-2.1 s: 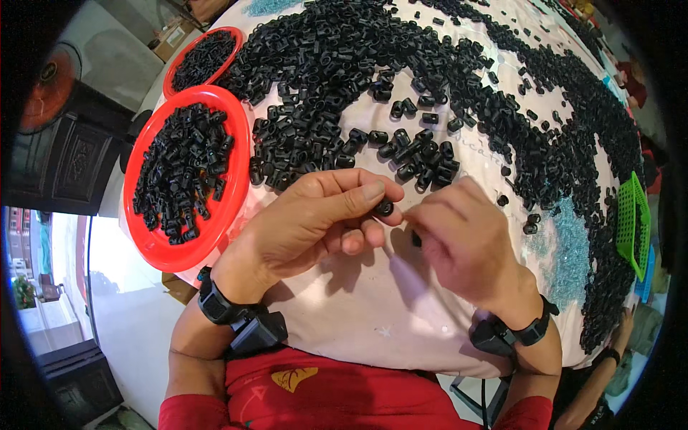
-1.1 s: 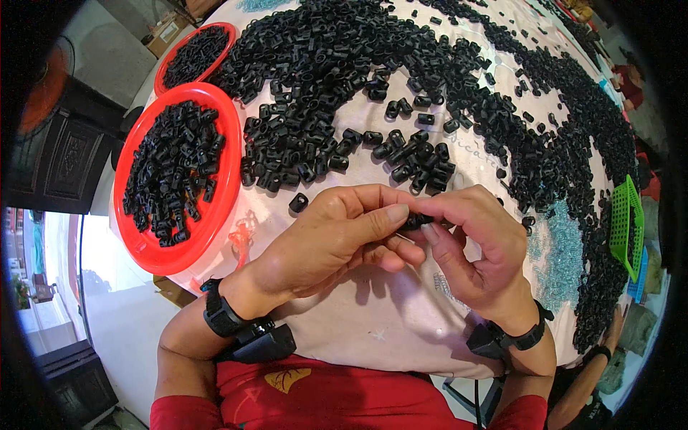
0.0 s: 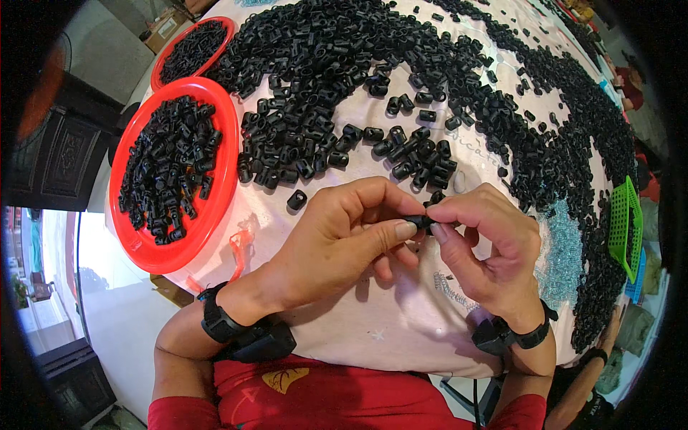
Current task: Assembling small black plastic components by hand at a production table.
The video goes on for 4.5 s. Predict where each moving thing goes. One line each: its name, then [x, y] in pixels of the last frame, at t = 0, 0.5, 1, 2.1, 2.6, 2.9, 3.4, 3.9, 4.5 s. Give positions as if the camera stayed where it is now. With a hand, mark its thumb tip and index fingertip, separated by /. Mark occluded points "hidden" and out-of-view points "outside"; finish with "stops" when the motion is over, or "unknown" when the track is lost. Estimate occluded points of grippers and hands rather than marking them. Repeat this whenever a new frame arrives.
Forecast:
black plastic cap: [415, 224] [415, 229] [417, 232] [409, 238] [415, 230] [421, 221] [433, 228] [430, 232] [439, 229]
left hand: [410, 226]/[418, 215] [413, 232]/[419, 227] [413, 235]/[419, 229] [404, 242]/[413, 243] [409, 235]/[416, 236] [412, 229]/[418, 223] [428, 222]/[439, 234] [426, 240]/[448, 253] [402, 207]/[431, 219]
right hand: [442, 227]/[435, 210] [442, 235]/[435, 219] [442, 240]/[435, 220] [430, 248]/[429, 234] [440, 233]/[438, 218] [436, 234]/[436, 211] [422, 246]/[433, 204] [424, 249]/[429, 211] [422, 239]/[436, 205]

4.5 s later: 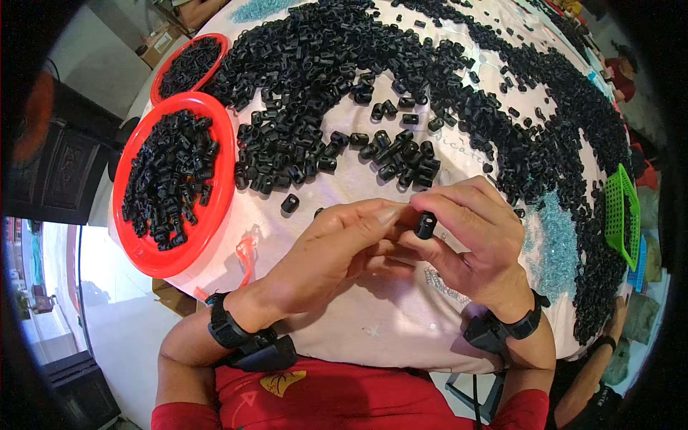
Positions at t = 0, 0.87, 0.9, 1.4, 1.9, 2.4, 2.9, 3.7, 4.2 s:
black plastic cap: [426, 225] [214, 135] [193, 128] hidden hidden hidden hidden hidden hidden
handful of black plastic parts: hidden hidden hidden hidden hidden hidden [476, 101] [463, 188] [425, 212]
left hand: [388, 205]/[419, 217] [207, 148]/[252, 148] [173, 140]/[215, 133] [318, 230]/[328, 211] [404, 215]/[421, 175] [395, 188]/[420, 154] [493, 160]/[493, 108] [439, 212]/[454, 179] [365, 245]/[396, 211]
right hand: [410, 235]/[420, 200] [440, 216]/[446, 201] [444, 211]/[449, 203] [452, 206]/[449, 197] [456, 236]/[452, 225] [455, 225]/[446, 216] [535, 187]/[527, 174] [488, 173]/[479, 159] [466, 193]/[457, 182]

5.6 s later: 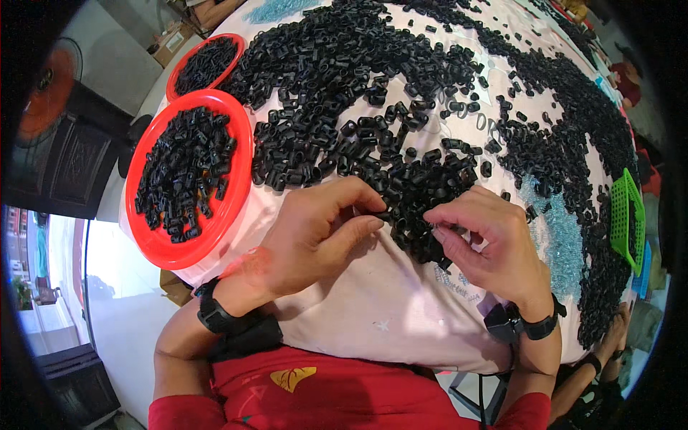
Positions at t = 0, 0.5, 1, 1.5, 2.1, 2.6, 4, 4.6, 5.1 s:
black plastic cap: [382, 216] [390, 217] [405, 223] [410, 232] [415, 248] [406, 235] [410, 238] stops
left hand: [378, 228]/[378, 208] [387, 220]/[398, 208] [395, 225]/[411, 209] [404, 243]/[416, 218] [410, 255]/[415, 235] [403, 238]/[410, 230] [405, 246]/[414, 237] stops
right hand: [446, 231]/[437, 215] [437, 239]/[430, 222] [433, 250]/[426, 232] [445, 236]/[441, 222] [434, 250]/[422, 229] [452, 249]/[444, 229] [439, 245]/[438, 228] [445, 241]/[427, 219] [439, 241]/[433, 229]

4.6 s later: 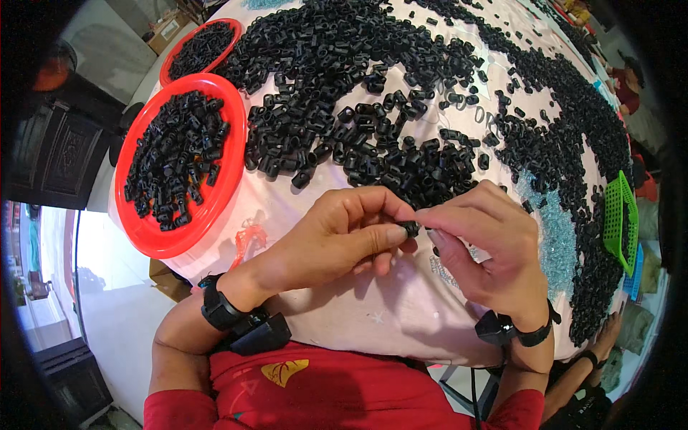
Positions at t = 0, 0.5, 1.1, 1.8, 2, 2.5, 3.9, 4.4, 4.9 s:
left hand: [403, 229]/[413, 224] [400, 231]/[414, 229] [403, 238]/[416, 237] [399, 230]/[421, 228] [404, 225]/[420, 222] [403, 227]/[412, 215] [396, 239]/[400, 234] [393, 239]/[396, 237] [408, 215]/[410, 214]
right hand: [442, 232]/[425, 209] [435, 232]/[431, 219] [441, 243]/[432, 226] [453, 231]/[439, 211] [442, 233]/[428, 210] [436, 230]/[426, 207] [425, 242]/[424, 233] [424, 246]/[423, 234] [420, 235]/[421, 205]

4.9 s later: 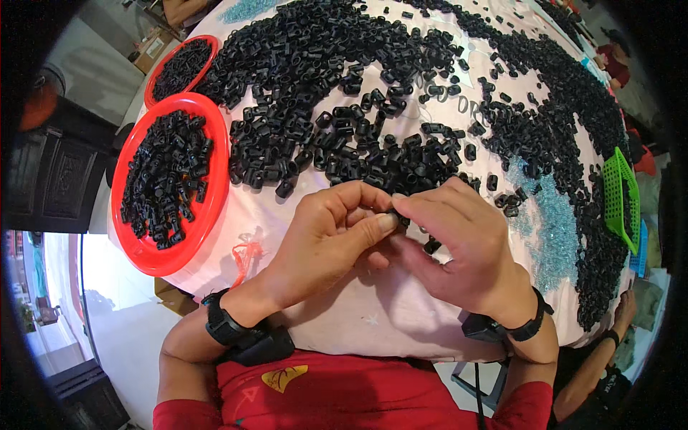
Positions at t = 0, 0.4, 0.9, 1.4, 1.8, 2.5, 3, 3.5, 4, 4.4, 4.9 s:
black plastic cap: [397, 218] [401, 219] [404, 222] [403, 222] [414, 220] hidden hidden hidden hidden hidden hidden
black plastic cap: hidden hidden hidden hidden hidden [360, 248] [360, 249] [358, 236] [381, 232] [397, 230] [398, 227]
left hand: [392, 215]/[396, 213] [396, 217]/[402, 221] [396, 219]/[411, 233] [394, 216]/[415, 235] [386, 208]/[412, 223] [145, 144]/[175, 128] [349, 256]/[357, 238] [362, 252]/[364, 230] [376, 225]/[390, 224] [395, 232]/[406, 219] [395, 235]/[408, 213]
right hand: [407, 234]/[402, 204] [403, 240]/[401, 199] [407, 233]/[406, 195] [402, 234]/[403, 198] [406, 232]/[408, 197] [448, 212]/[444, 201] [437, 267]/[439, 255] [440, 243]/[447, 237] [421, 247]/[429, 239] [421, 246]/[428, 237] [423, 234]/[424, 226]

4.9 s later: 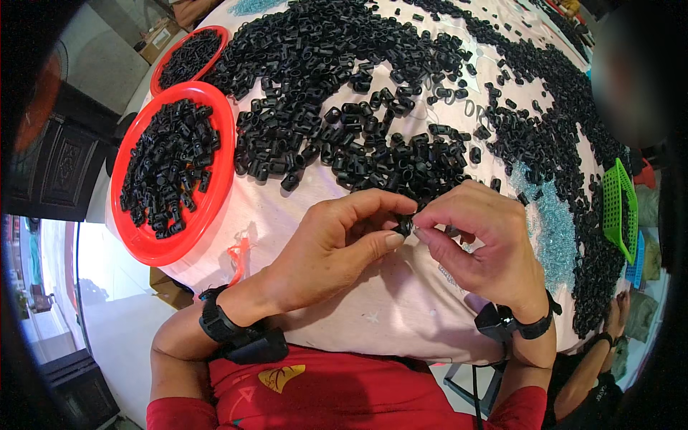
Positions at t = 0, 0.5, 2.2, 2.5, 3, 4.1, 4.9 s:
black plastic cap: [403, 226] [406, 219] [395, 213] [405, 225] [404, 221] [400, 232] [396, 235]
left hand: [401, 233]/[414, 212] [393, 212]/[403, 205] [379, 214]/[399, 200] [396, 226]/[411, 215] [395, 223]/[409, 220] [396, 236]/[403, 229] [388, 238]/[394, 234]
right hand: [429, 233]/[430, 224] [429, 231]/[429, 221] [427, 233]/[426, 219] [430, 235]/[429, 210] [426, 233]/[408, 202] [424, 236]/[421, 227] [416, 236]/[414, 227]

